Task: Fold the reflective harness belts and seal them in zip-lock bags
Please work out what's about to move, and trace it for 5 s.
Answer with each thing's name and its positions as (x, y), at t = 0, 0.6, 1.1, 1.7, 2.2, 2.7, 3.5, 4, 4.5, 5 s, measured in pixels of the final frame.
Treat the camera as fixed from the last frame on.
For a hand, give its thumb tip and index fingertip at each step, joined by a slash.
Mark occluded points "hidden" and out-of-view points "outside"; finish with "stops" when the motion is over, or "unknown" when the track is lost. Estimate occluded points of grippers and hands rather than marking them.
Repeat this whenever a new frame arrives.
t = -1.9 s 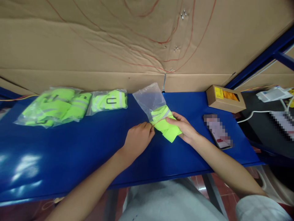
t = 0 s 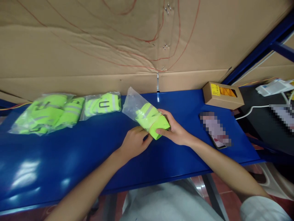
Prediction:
neon reflective harness belt: (152, 120) (149, 121) (149, 119) (145, 112) (146, 112) (147, 113) (157, 122) stops
clear zip-lock bag: (141, 110) (146, 121) (148, 118) (145, 112) (147, 113) (147, 114) (156, 123) stops
left hand: (152, 133)/(149, 138) (160, 142)/(158, 144) (154, 138)/(153, 142) (152, 131)/(150, 134) (151, 130)/(149, 133) (150, 130)/(149, 134) (158, 143)/(153, 142) (149, 132)/(145, 135) (144, 128)/(141, 132) (148, 131)/(144, 133)
right hand: (157, 131)/(158, 110) (159, 127)/(163, 119) (158, 128)/(164, 125) (157, 126)/(159, 124) (176, 119)/(186, 104) (180, 114)/(190, 99) (169, 131)/(161, 122) (156, 136)/(156, 124) (156, 137)/(153, 123) (156, 133)/(156, 120)

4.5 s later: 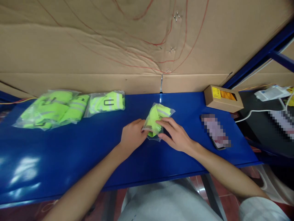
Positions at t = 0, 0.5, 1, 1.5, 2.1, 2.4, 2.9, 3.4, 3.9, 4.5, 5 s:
neon reflective harness belt: (157, 120) (159, 119) (158, 118) (159, 116) (155, 116) (156, 118) (160, 141) (159, 140) (156, 138) (158, 142) (160, 144)
clear zip-lock bag: (158, 121) (159, 120) (159, 119) (159, 119) (157, 117) (156, 119) (161, 139) (158, 137) (155, 135) (158, 139) (160, 141)
left hand: (146, 127)/(144, 130) (150, 130)/(146, 132) (149, 128)/(150, 129) (159, 136)/(158, 131) (153, 129)/(154, 122) (150, 129)/(152, 126) (145, 127)/(147, 116) (149, 119)/(149, 122) (145, 115)/(145, 118) (149, 119)/(148, 121) (152, 122)/(150, 123)
right hand: (159, 135)/(156, 122) (159, 131)/(160, 119) (159, 135)/(161, 121) (168, 127)/(164, 121) (164, 138)/(164, 114) (170, 125)/(167, 122) (176, 131)/(174, 125) (169, 121)/(170, 120) (170, 119)/(172, 123) (168, 122)/(170, 125) (168, 123)/(170, 127)

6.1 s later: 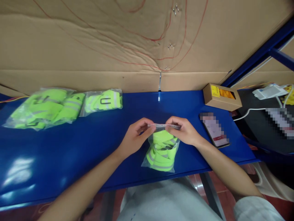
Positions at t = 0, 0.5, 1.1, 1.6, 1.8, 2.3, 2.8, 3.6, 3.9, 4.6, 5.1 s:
neon reflective harness belt: (162, 150) (163, 152) (164, 154) (164, 155) (164, 155) (163, 157) (159, 152) (156, 147) (155, 147) (157, 139) (161, 132)
clear zip-lock bag: (162, 147) (163, 149) (163, 152) (163, 153) (163, 153) (162, 155) (158, 150) (155, 145) (155, 145) (156, 136) (160, 129)
left hand: (156, 127)/(154, 128) (157, 129)/(156, 129) (158, 130)/(157, 130) (158, 131)/(156, 133) (159, 131)/(158, 131) (159, 132)/(158, 135) (155, 129)/(153, 130) (153, 126)/(155, 130) (154, 126)/(154, 131) (144, 116)/(153, 115) (158, 135)/(160, 125)
right hand: (166, 129)/(167, 129) (165, 129)/(167, 130) (164, 130)/(165, 131) (163, 131)/(163, 132) (163, 130)/(163, 131) (162, 133)/(161, 132) (163, 130)/(165, 132) (165, 127)/(165, 129) (165, 126)/(165, 129) (171, 119)/(169, 122) (180, 113)/(176, 117)

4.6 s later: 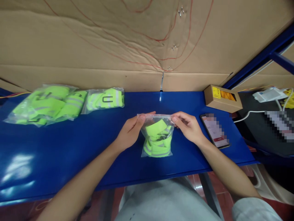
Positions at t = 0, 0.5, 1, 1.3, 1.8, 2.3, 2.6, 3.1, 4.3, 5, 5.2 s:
neon reflective harness belt: (158, 138) (162, 131) (157, 123) (156, 121) (155, 120) (159, 113) (159, 134) (163, 123) (113, 88) (80, 86) (92, 92)
clear zip-lock bag: (157, 135) (162, 128) (157, 126) (157, 125) (156, 123) (159, 113) (157, 130) (163, 120) (113, 86) (81, 85) (93, 92)
left hand: (147, 115)/(155, 115) (160, 134)/(161, 124) (143, 126)/(158, 119) (143, 118)/(147, 110) (154, 124)/(148, 111) (151, 123)/(140, 106) (149, 132)/(146, 131) (147, 114)/(151, 111) (114, 98)/(102, 86) (82, 100)/(74, 91) (98, 105)/(93, 95)
right hand: (173, 118)/(171, 122) (182, 112)/(177, 117) (164, 127)/(163, 121) (165, 126)/(164, 120) (165, 123)/(164, 117) (166, 124)/(170, 107) (174, 132)/(169, 132) (174, 127)/(171, 129) (163, 136)/(158, 127) (163, 141)/(157, 133) (163, 141)/(156, 133)

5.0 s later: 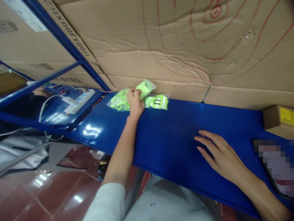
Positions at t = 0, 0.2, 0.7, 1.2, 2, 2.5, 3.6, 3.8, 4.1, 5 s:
neon reflective harness belt: (144, 90) (149, 95) (146, 96) (146, 96) (146, 96) (146, 96) (146, 96) (166, 98) (206, 104) (222, 105)
clear zip-lock bag: (145, 89) (149, 95) (147, 96) (147, 96) (147, 96) (147, 96) (147, 96) (167, 98) (206, 103) (222, 105)
neon reflective harness belt: (119, 102) (119, 102) (119, 102) (119, 102) (119, 102) (119, 102) (130, 101) (145, 103) (175, 109) (150, 110)
clear zip-lock bag: (118, 103) (118, 103) (118, 103) (118, 103) (118, 103) (118, 103) (130, 101) (145, 103) (175, 109) (151, 110)
bagged neon harness belt: (157, 103) (157, 103) (157, 103) (157, 103) (157, 103) (157, 103) (157, 103) (182, 104) (222, 111) (237, 114)
bagged neon harness belt: (135, 103) (135, 103) (135, 103) (135, 103) (135, 103) (135, 103) (135, 103) (155, 107) (190, 113) (201, 116)
bagged neon harness belt: (125, 94) (125, 94) (125, 94) (125, 94) (125, 94) (125, 94) (133, 92) (147, 94) (178, 99) (186, 107)
left hand: (144, 99)/(142, 93) (151, 104)/(151, 97) (192, 130)/(193, 111) (196, 149)/(201, 128) (192, 144)/(187, 147) (190, 139)/(186, 140) (130, 99)/(127, 99) (142, 100)/(140, 100) (163, 108)/(166, 106) (142, 103)/(145, 105)
right hand: (201, 149)/(196, 139) (200, 149)/(195, 139) (196, 147)/(199, 128) (192, 153)/(194, 133) (203, 153)/(212, 164) (195, 146)/(199, 151) (197, 153)/(192, 142) (195, 150)/(191, 141) (197, 146)/(194, 138) (200, 142)/(198, 133)

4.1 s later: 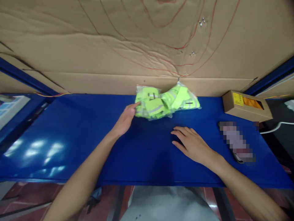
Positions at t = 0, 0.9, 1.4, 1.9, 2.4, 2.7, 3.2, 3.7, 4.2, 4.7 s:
neon reflective harness belt: (177, 97) (191, 97) stops
clear zip-lock bag: (177, 96) (191, 96) stops
neon reflective harness belt: (147, 107) (117, 113) (152, 136) (156, 131) (151, 130) stops
clear zip-lock bag: (147, 107) (119, 113) (154, 136) (158, 134) (152, 132) (151, 131) (153, 132) (155, 132) (154, 133) (152, 130)
bagged neon harness belt: (190, 103) (204, 103) stops
bagged neon harness belt: (164, 109) (173, 109) stops
bagged neon harness belt: (149, 96) (157, 104) stops
left hand: (132, 108)/(138, 105) (104, 107)/(109, 108) (141, 120)/(137, 129) (146, 123)/(150, 123) (172, 148)/(164, 147) (166, 144)/(163, 147) (165, 145)/(162, 147) (164, 144)/(161, 147) (161, 143)/(153, 150) (159, 138)/(155, 145)
right hand: (174, 141)/(171, 134) (177, 136)/(174, 127) (175, 131)/(175, 138) (171, 138)/(176, 140) (168, 141)/(168, 146) (169, 140)/(171, 147) (167, 143)/(168, 144) (169, 143)/(172, 146) (168, 145)/(174, 150) (167, 144)/(174, 152)

